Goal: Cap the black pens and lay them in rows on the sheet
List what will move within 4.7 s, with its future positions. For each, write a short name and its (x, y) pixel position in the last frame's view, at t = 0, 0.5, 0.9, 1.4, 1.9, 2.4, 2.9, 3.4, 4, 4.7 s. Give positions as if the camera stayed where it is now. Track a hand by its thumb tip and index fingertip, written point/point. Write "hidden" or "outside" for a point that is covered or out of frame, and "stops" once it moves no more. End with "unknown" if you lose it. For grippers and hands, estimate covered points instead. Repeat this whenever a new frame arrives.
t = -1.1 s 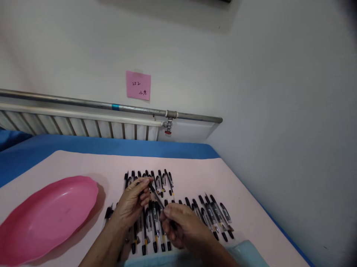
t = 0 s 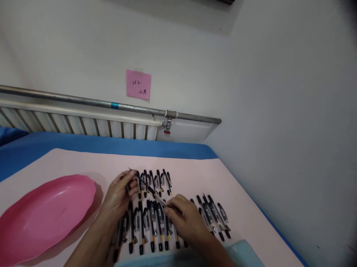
clear pen barrel with black grip: (158, 198) (174, 181) (171, 179) stops
thin pen ink refill: (139, 179) (148, 186) (150, 188) (158, 191) (176, 182) (174, 178) stops
clear and black pen cap: hidden (133, 193) (136, 193) (143, 197) (146, 201) (148, 201) (149, 204) (146, 200) (163, 190) (176, 182)
left hand: (134, 172)/(132, 174) (139, 176)/(138, 178) (144, 177)/(142, 179) (152, 181)/(151, 181) (156, 189)/(157, 183) (156, 187)/(158, 181) (160, 192)/(161, 186) (154, 185)/(156, 183) (161, 184)/(164, 181) (165, 187)/(167, 186)
right hand: (169, 205)/(169, 212) (179, 183)/(178, 185) (177, 181)/(176, 185) (166, 192)/(162, 189) (180, 183)/(176, 182) (160, 195)/(153, 194) (171, 188)/(166, 188) (182, 185)/(178, 187) (156, 199)/(152, 197) (180, 178)/(178, 180)

